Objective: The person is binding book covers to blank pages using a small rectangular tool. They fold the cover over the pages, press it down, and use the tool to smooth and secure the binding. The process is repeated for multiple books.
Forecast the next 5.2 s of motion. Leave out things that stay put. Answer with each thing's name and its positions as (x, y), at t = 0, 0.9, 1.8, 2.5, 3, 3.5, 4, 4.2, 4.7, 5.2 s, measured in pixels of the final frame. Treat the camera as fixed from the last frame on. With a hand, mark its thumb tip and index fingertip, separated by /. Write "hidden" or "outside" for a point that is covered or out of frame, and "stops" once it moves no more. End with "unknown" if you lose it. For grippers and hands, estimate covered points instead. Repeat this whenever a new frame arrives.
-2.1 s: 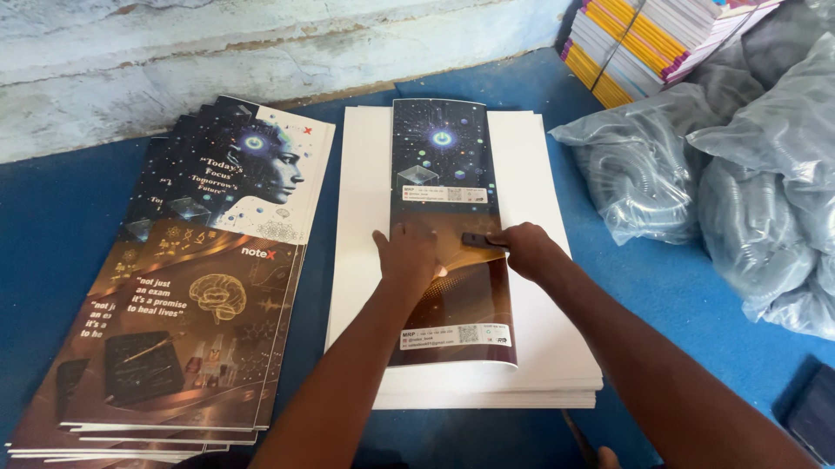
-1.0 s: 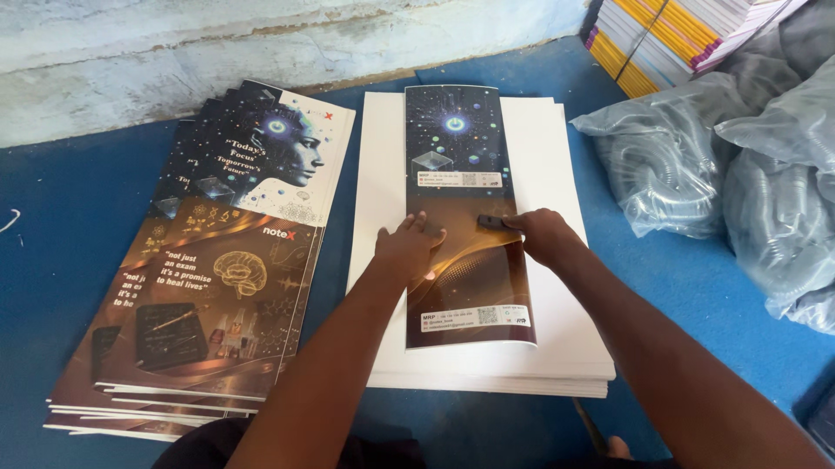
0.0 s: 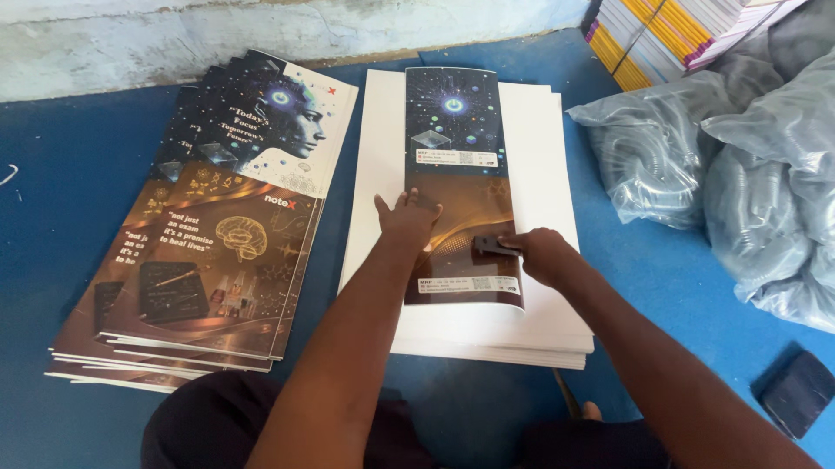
small dark rectangular creasing tool: (498, 246) (503, 321) (614, 262) (617, 276) stops
printed book cover with white inside: (459, 186) (459, 197) (461, 202) (465, 213) (478, 204) (456, 192) (343, 164) (298, 167) (244, 172) (245, 189)
printed book cover with white inside: hidden hidden hidden hidden hidden (499, 217) (499, 217) (499, 217) (499, 217) (473, 192)
left hand: (426, 222)/(440, 207) (424, 236)/(437, 210) (418, 252)/(436, 216) (418, 263)/(414, 248) (525, 224)/(479, 236) (486, 204)/(471, 165) (321, 159)/(310, 97) (248, 162)/(251, 100) (202, 190)/(191, 176) (224, 252)/(207, 217)
right hand: (528, 251)/(499, 239) (531, 325)/(504, 311) (620, 281)/(617, 258) (523, 273)/(533, 257) (537, 263)/(513, 237) (550, 267)/(510, 250) (533, 266)/(518, 256) (529, 269)/(521, 257) (545, 270)/(581, 251) (545, 274)/(583, 267)

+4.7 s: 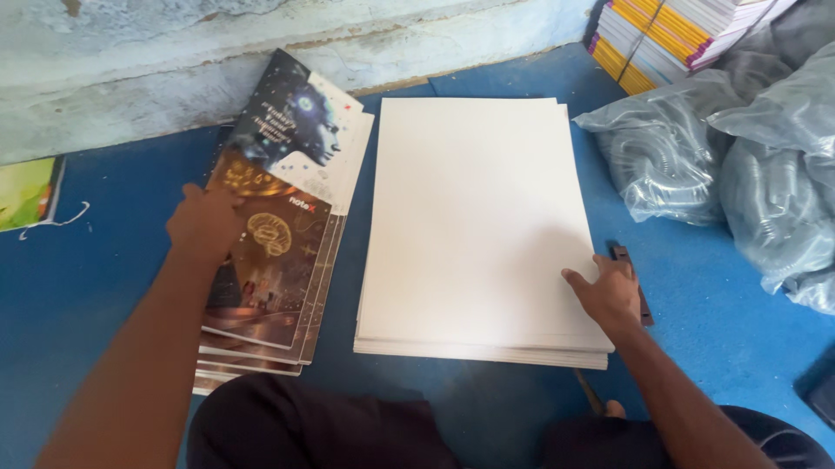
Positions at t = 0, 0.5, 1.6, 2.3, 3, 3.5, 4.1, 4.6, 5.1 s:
printed book cover with white inside: (476, 215) (477, 199) (493, 194) (551, 202) (538, 202) (532, 191) (499, 176) (481, 179) (471, 187)
left hand: (246, 210)/(236, 198) (264, 265)/(249, 234) (385, 237)/(376, 241) (436, 248)/(420, 249) (441, 255)/(439, 256) (450, 249)/(448, 242) (475, 216)/(464, 228) (459, 222)/(450, 229) (450, 228)/(430, 228)
right hand: (562, 275)/(598, 256) (562, 279)/(601, 272) (598, 255)/(601, 247) (650, 227)/(649, 218) (582, 232)/(592, 192) (504, 242)/(513, 204) (469, 256)/(474, 224) (520, 201)/(536, 173) (502, 211)/(523, 181)

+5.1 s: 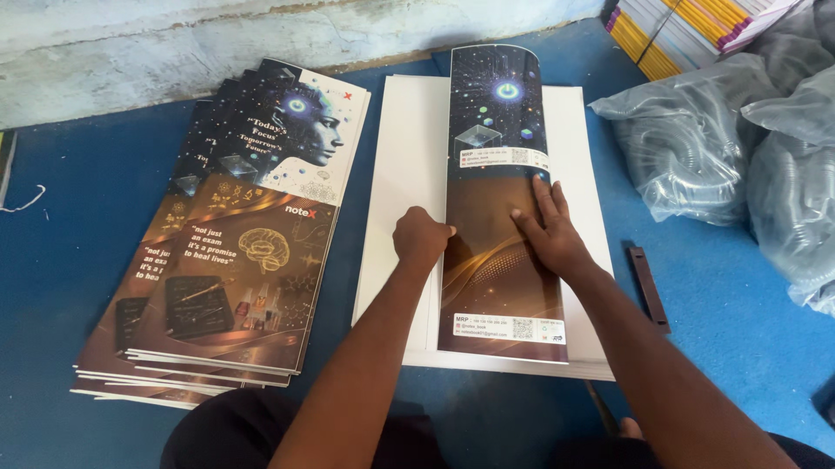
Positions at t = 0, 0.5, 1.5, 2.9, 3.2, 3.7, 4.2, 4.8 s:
printed book cover with white inside: (500, 202) (485, 207) (475, 211) (479, 215) (479, 206) (478, 203) (471, 200) (470, 198)
left hand: (454, 230)/(431, 229) (438, 233)/(416, 231) (426, 237)/(410, 233) (470, 249)/(459, 207) (479, 226)/(470, 201) (469, 228)/(466, 200) (463, 218)/(464, 197) (461, 218)/(463, 198)
right hand: (516, 214)/(538, 178) (499, 216)/(523, 181) (484, 224)/(506, 187) (486, 220)/(503, 177) (483, 225)/(503, 182) (518, 196)/(520, 189) (616, 247)/(612, 232) (642, 293)/(659, 267)

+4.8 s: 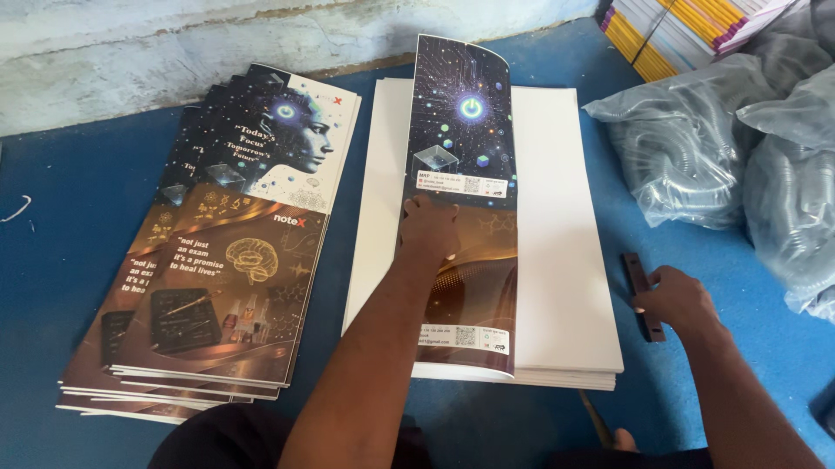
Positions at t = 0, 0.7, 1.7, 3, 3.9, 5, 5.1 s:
small dark rectangular creasing tool: (642, 297) (512, 239) (498, 171) (500, 91) (495, 148) (495, 195) (494, 195)
printed book cover with white inside: (461, 208) (464, 210) (464, 214) (462, 214) (469, 195) stops
left hand: (451, 228)/(454, 208) (456, 229)/(457, 209) (453, 227)/(457, 206) (448, 237)/(452, 201) (456, 229)/(462, 181) (442, 225)/(462, 198) (453, 204)/(462, 193)
right hand: (636, 305)/(654, 279) (531, 258)/(511, 240) (524, 186)/(504, 182) (523, 114)/(508, 99) (530, 163)/(505, 150) (533, 206)/(504, 194) (534, 208)/(506, 197)

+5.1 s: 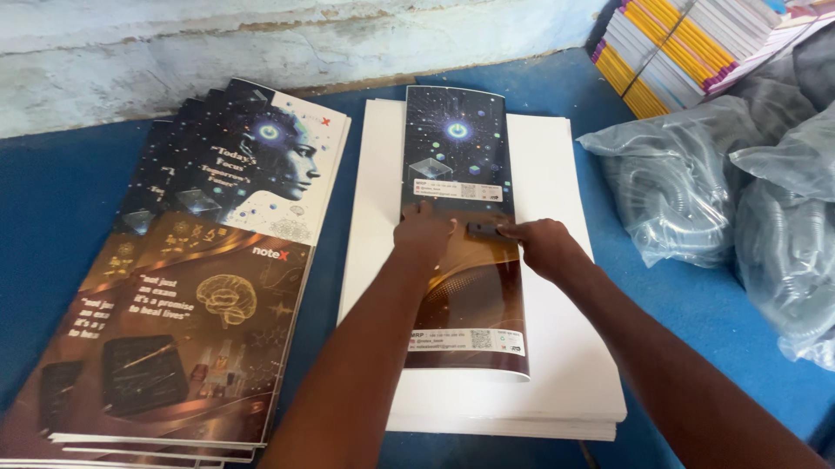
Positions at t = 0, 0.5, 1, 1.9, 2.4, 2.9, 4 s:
small dark rectangular creasing tool: (493, 231) (493, 263) (490, 309) (494, 388) (537, 367) (618, 304) (627, 319)
printed book cover with white inside: (459, 224) (459, 226) (457, 225) (458, 233) (452, 236) (448, 247) (463, 262)
left hand: (446, 236)/(456, 224) (436, 251)/(452, 220) (443, 240)/(452, 220) (438, 236)/(446, 221) (434, 248)/(439, 231) (424, 267)/(435, 248) (478, 294)/(456, 287)
right hand: (531, 243)/(501, 229) (525, 269)/(503, 260) (531, 317)/(497, 303) (539, 398)/(500, 376) (563, 380)/(538, 360) (623, 325)/(621, 301) (519, 339)/(516, 310)

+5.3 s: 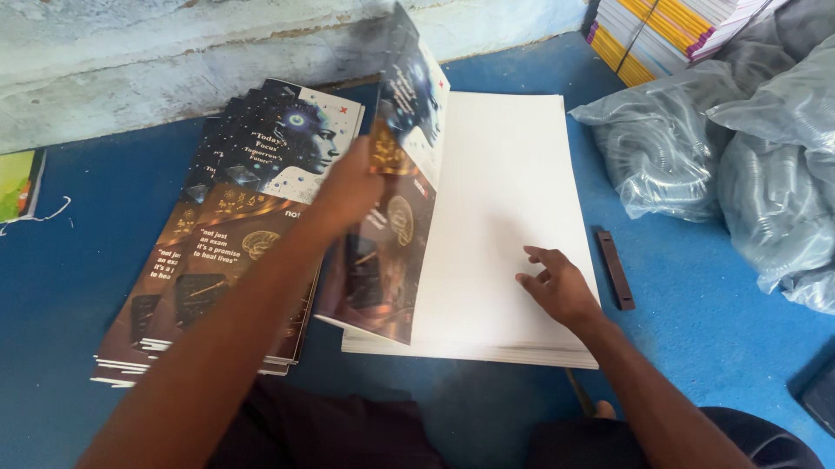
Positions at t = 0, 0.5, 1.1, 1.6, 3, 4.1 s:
printed book cover with white inside: (391, 189) (302, 194) (270, 206) (270, 207) (288, 202) (288, 202)
printed book cover with white inside: (470, 216) (470, 216) (470, 216) (468, 209) (481, 201) (533, 213)
left hand: (383, 181)/(374, 153) (266, 201)/(270, 179) (242, 228)/(233, 203) (257, 242)/(235, 217) (373, 243)/(347, 229) (428, 243)/(416, 247)
right hand: (519, 278)/(528, 249) (542, 278)/(583, 254) (540, 275)/(579, 271) (543, 276)/(585, 266) (597, 243)/(599, 235) (632, 203)/(634, 203)

